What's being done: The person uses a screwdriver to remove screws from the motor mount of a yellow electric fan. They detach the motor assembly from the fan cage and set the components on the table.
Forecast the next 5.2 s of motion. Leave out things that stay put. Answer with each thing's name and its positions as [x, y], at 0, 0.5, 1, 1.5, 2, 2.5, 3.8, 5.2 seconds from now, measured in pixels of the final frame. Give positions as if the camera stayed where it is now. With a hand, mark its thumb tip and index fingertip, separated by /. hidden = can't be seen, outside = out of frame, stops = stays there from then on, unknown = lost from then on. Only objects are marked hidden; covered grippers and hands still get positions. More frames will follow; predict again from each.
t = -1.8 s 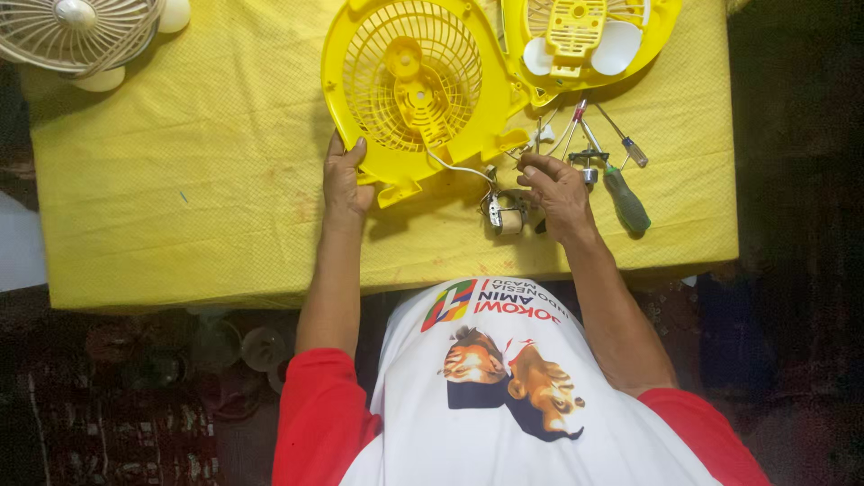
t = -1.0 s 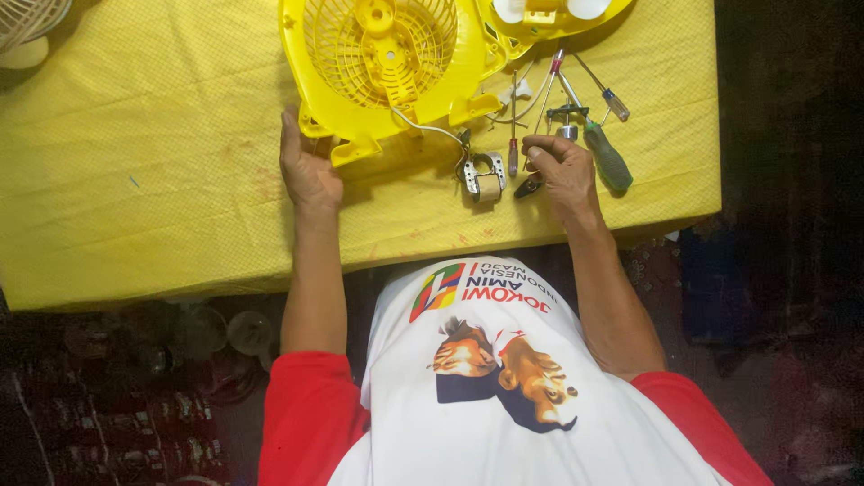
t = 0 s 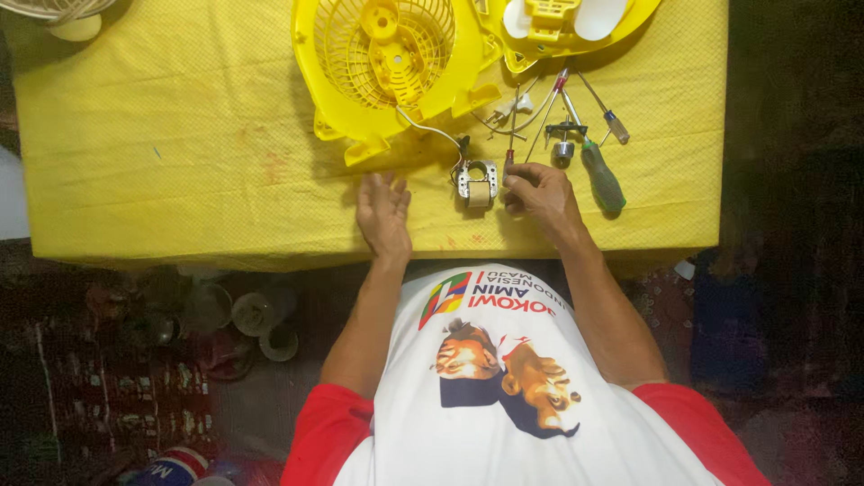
yellow fan cage half with empty motor mount: [389, 47] [389, 47] [389, 47] [389, 47] [389, 47] [374, 30] [401, 77] [401, 77]
motor stator with taped coil: [478, 185] [475, 185] [474, 184] [483, 184] [448, 147] [371, 86] [415, 112] [462, 53]
left hand: [382, 180]/[377, 169] [461, 195]/[447, 176] [463, 200]/[447, 176] [467, 202]/[459, 174] [434, 160]/[436, 125] [355, 98]/[359, 65] [400, 131]/[397, 103] [419, 131]/[415, 109]
right hand: [509, 179]/[507, 173] [495, 180]/[500, 172] [493, 178]/[499, 171] [508, 182]/[509, 170] [479, 147]/[481, 127] [492, 69]/[513, 52] [535, 165]/[544, 154] [501, 50]/[488, 37]

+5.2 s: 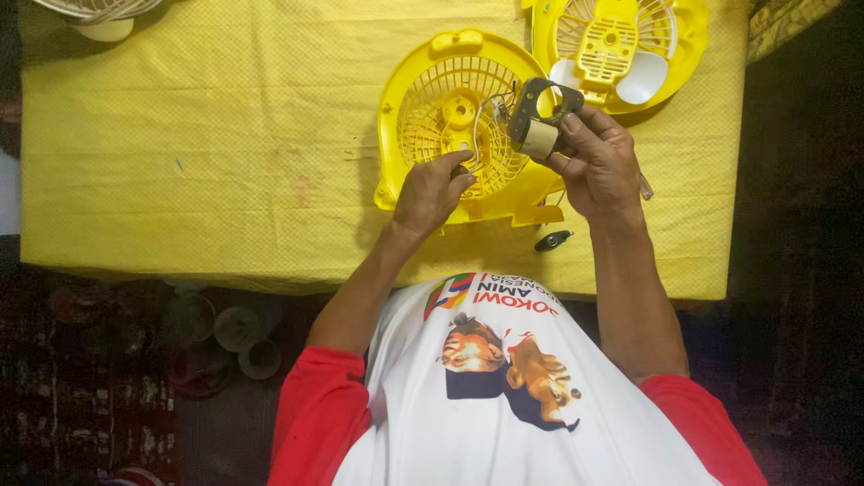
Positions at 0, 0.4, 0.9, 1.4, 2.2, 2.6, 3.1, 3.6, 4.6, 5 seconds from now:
yellow fan cage half with empty motor mount: [466, 128] [466, 128] [467, 130] [488, 131] [484, 139] [478, 138] stops
motor stator with taped coil: [544, 117] [540, 125] [544, 116] [542, 78] [493, 142] [495, 139] [511, 134] [479, 145] [560, 197] [589, 215]
left hand: [472, 175]/[469, 154] [475, 169]/[469, 152] [418, 158]/[386, 124] [427, 162]/[410, 123] [425, 173]/[411, 140] [420, 169]/[405, 139] [426, 159]/[397, 121] [508, 176]/[447, 109] [570, 227]/[557, 160] [589, 244]/[589, 178]
right hand: [572, 117]/[558, 103] [564, 124]/[553, 107] [567, 120]/[558, 105] [574, 79]/[559, 57] [508, 137]/[505, 131] [516, 135]/[509, 124] [532, 132]/[525, 121] [501, 159]/[502, 146] [643, 234]/[641, 227] [619, 262]/[623, 253]

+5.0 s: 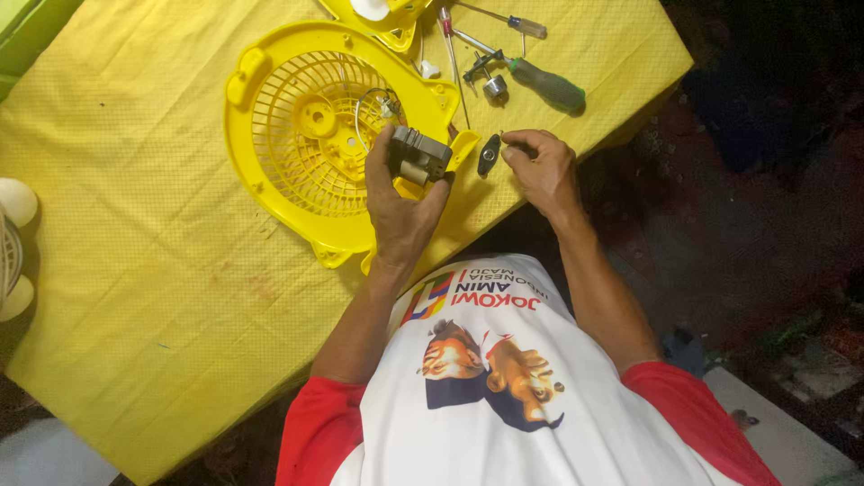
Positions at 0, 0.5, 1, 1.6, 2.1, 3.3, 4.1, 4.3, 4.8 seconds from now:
motor stator with taped coil: [420, 155] [420, 135] [416, 126] [396, 126] [377, 146] [381, 155] [376, 157] stops
black oval bearing bracket: [489, 155] [473, 152] [465, 149] [485, 100] [443, 106] [407, 134] [408, 145] stops
left hand: [446, 177]/[386, 126] [450, 152]/[385, 113] [451, 138]/[378, 111] [436, 138]/[360, 110] [422, 157]/[345, 126] [428, 170]/[355, 136] [419, 168]/[349, 129] stops
right hand: [510, 152]/[509, 139] [495, 143]/[480, 124] [489, 139]/[481, 131] [500, 111]/[494, 89] [448, 118]/[445, 96] [401, 147]/[399, 125] [408, 165]/[396, 139] [409, 165]/[393, 142] [406, 161]/[387, 144]

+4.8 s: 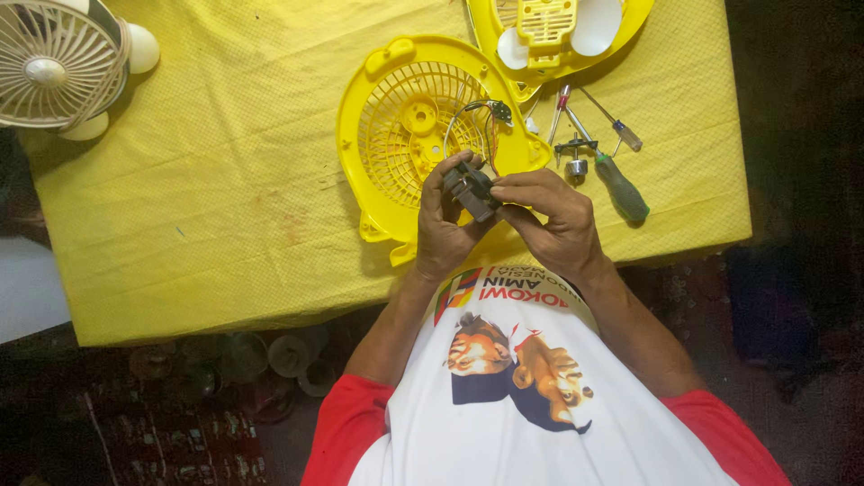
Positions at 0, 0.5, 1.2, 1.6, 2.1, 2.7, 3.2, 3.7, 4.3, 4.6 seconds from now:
motor stator with taped coil: [470, 192] [467, 192] [479, 171] [480, 169] [482, 161] [492, 171] [492, 190] [485, 202] [484, 200] [477, 168]
black oval bearing bracket: [481, 185] [476, 184] hidden hidden [481, 144] [486, 158] [492, 176] [484, 191] [483, 186] [483, 177]
left hand: [503, 218]/[460, 160] [500, 215]/[454, 162] [456, 177]/[453, 145] [456, 164]/[455, 147] [460, 172]/[439, 129] [473, 196]/[440, 159] [470, 208]/[461, 174] [462, 216]/[456, 193] [467, 216]/[457, 184] [455, 181]/[454, 147]
right hand: [500, 213]/[496, 193] [497, 211]/[493, 194] [508, 176]/[504, 150] [503, 150]/[497, 132] [509, 137]/[506, 120] [513, 176]/[502, 145] [520, 196]/[519, 175] [507, 215]/[509, 175] [505, 211]/[511, 174] [504, 172]/[504, 146]

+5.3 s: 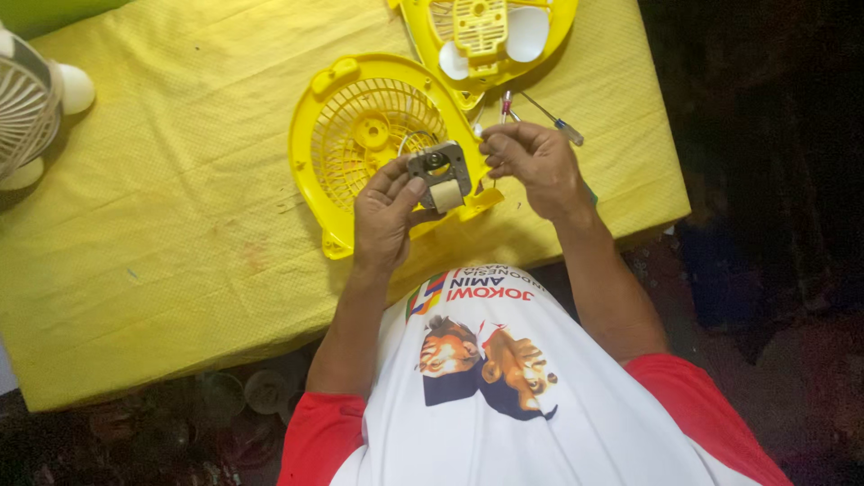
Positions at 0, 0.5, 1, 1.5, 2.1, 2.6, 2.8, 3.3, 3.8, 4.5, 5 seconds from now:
motor stator with taped coil: [440, 177] [456, 176] stops
black oval bearing bracket: [435, 161] [451, 161] stops
metal rotor with shaft and black bracket: [530, 153] [530, 153] [530, 153] [528, 158] [531, 163] [528, 164] [527, 162] [523, 154] [538, 175] [552, 179] [554, 179]
left hand: [418, 182]/[417, 158] [435, 181]/[432, 159] [438, 181]/[433, 162] [438, 185]/[433, 165] [434, 183]/[429, 163] [435, 184]/[431, 164] stops
right hand: [496, 140]/[487, 136] [560, 145]/[556, 142] [546, 152]/[547, 142] [538, 146]/[533, 135] [540, 159]/[540, 147] [533, 160]/[534, 147] [530, 157]/[530, 142] [518, 155]/[523, 141] [543, 160]/[529, 156] [562, 157]/[534, 167] [567, 155]/[539, 170]

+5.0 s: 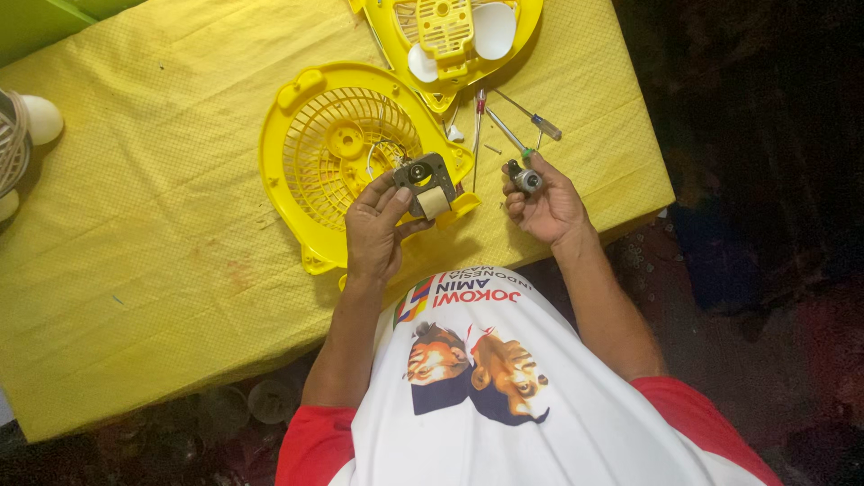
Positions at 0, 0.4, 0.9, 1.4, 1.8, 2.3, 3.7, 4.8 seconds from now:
motor stator with taped coil: [425, 186] [423, 187] [428, 189] [430, 200] [431, 204] stops
metal rotor with shaft and black bracket: [525, 178] [527, 180] [500, 163] [417, 184] [416, 183] [419, 190] [425, 191] [427, 192]
left hand: [405, 191]/[403, 173] [404, 192]/[403, 172] [406, 194]/[408, 173] [409, 199]/[411, 177] [409, 199]/[412, 178] [407, 197]/[413, 179] [406, 211]/[406, 178] [395, 201]/[407, 183]
right hand: [537, 152]/[510, 170] [537, 154]/[519, 166] [514, 162]/[510, 130] [437, 193]/[427, 169] [427, 201]/[407, 191] [441, 200]/[416, 173] [451, 199]/[448, 181] [453, 201]/[450, 182]

